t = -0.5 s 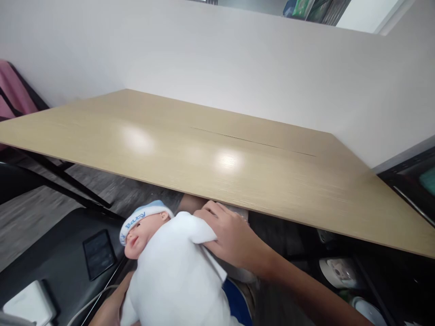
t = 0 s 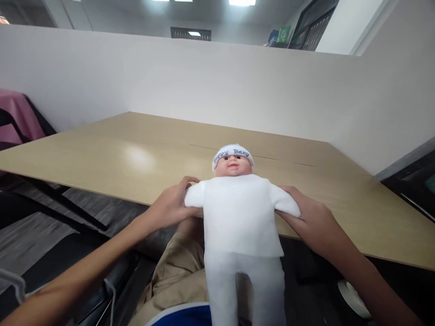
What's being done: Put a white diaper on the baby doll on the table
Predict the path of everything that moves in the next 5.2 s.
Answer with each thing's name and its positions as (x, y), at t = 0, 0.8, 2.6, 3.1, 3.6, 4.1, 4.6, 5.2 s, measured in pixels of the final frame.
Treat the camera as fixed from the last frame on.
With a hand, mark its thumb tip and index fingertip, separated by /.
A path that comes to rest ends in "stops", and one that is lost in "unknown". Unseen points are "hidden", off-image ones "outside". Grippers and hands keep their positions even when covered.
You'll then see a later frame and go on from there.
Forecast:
baby doll in white outfit: (241, 226) (233, 181) (234, 148) stops
white disposable diaper: (236, 237) (236, 237) (236, 237) (235, 269) (243, 304) (231, 269) (228, 265) (221, 234)
left hand: (197, 206)/(198, 184) (208, 170)/(198, 167) (219, 188)/(223, 180) (235, 249)/(226, 254) (237, 309)/(230, 279) (222, 257)/(214, 256) (219, 263)/(207, 264) (213, 178)/(242, 177)
right hand: (275, 203)/(271, 195) (261, 180)/(265, 181) (269, 208)/(265, 189) (244, 252)/(241, 258) (253, 302)/(242, 276) (248, 260)/(245, 266) (218, 225)/(218, 204) (220, 226)/(218, 203)

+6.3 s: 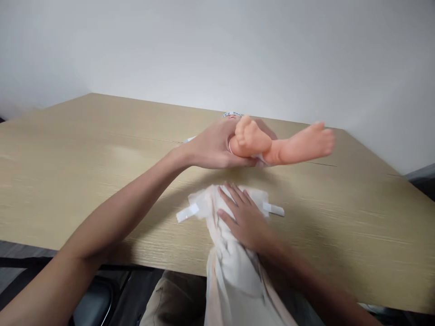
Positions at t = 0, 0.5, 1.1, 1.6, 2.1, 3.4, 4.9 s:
baby doll in white outfit: (248, 138) (254, 128) (234, 147) (232, 151) (232, 151) (230, 147) (230, 147)
white disposable diaper: (231, 249) (232, 235) (232, 210) (232, 210) (232, 210) (234, 168) (231, 174)
left hand: (259, 165)/(269, 148) (259, 152)/(256, 138) (241, 193)/(260, 179) (195, 206)/(217, 206) (211, 216)/(211, 206) (219, 136)/(218, 136) (253, 174)/(251, 153)

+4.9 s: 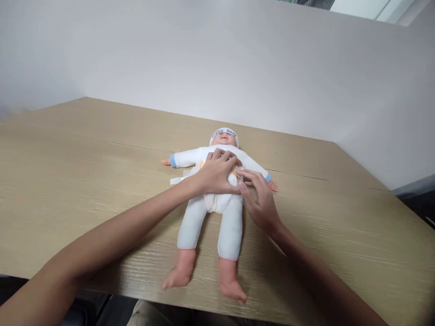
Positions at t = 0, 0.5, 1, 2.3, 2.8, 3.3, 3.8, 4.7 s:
white disposable diaper: (219, 190) (216, 185) (209, 187) (216, 184) stops
left hand: (243, 189)/(241, 167) (186, 179)/(185, 168) (182, 173)/(170, 179) (204, 209)/(203, 210) (216, 207)/(198, 210) (210, 204)/(203, 205) (209, 202)/(198, 192) (209, 200)/(206, 194)
right hand: (240, 183)/(237, 173) (232, 178)/(227, 172) (199, 173)/(201, 169) (220, 222)/(218, 225) (222, 208)/(228, 218) (220, 217)/(220, 213) (223, 207)/(232, 199) (219, 214)/(223, 203)

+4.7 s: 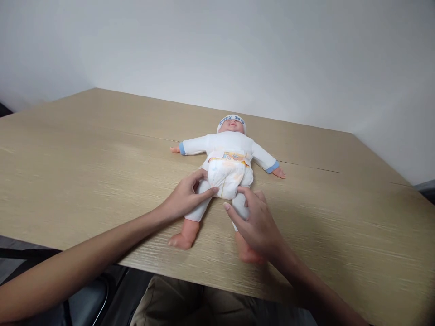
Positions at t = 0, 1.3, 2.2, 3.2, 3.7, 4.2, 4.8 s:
baby doll in white outfit: (230, 148) (230, 148) (230, 148) (230, 148) (235, 150) outside outside
white disposable diaper: (227, 175) (227, 178) (228, 178) (229, 177) (240, 185) (241, 259) outside
left hand: (219, 188)/(216, 182) (219, 187)/(220, 181) (216, 182)/(219, 177) (200, 159)/(198, 147) (203, 150)/(200, 142) unknown
right hand: (229, 202)/(233, 192) (232, 198)/(235, 195) (238, 190)/(244, 198) (272, 176)/(276, 167) (260, 158)/(259, 151) outside/(268, 316) outside/(232, 323)

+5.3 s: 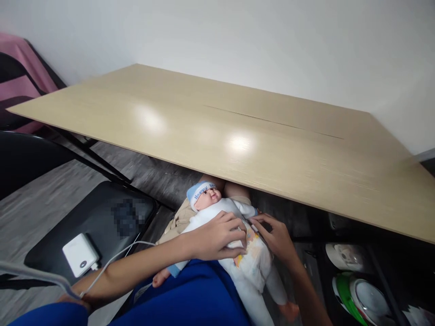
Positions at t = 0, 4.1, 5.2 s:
baby doll in white outfit: (221, 222) (211, 231) (211, 264)
white disposable diaper: (251, 254) (241, 194) (241, 194)
left hand: (248, 254)/(245, 245) (258, 289)/(266, 260) (178, 254)/(173, 229)
right hand: (253, 218)/(250, 220) (268, 204)/(263, 198) (236, 225)/(228, 211)

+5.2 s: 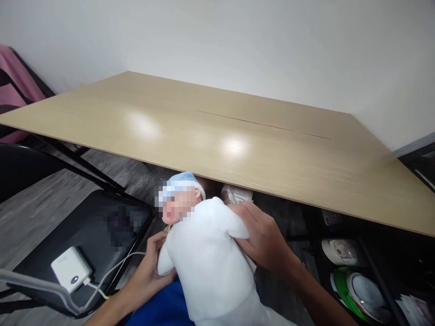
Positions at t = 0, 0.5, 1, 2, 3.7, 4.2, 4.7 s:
baby doll in white outfit: (211, 267) (256, 216) (246, 175) (246, 115) (246, 108) stops
white disposable diaper: (237, 196) (237, 196) (237, 196) (237, 196) (237, 196) (242, 218) (265, 212)
left hand: (177, 259)/(171, 234) (211, 192)/(213, 176) (209, 159)/(205, 153) (223, 114)/(215, 107) unknown
right hand: (234, 225)/(226, 212) (291, 192)/(289, 180) (284, 176)/(285, 169) (265, 119)/(271, 120) unknown

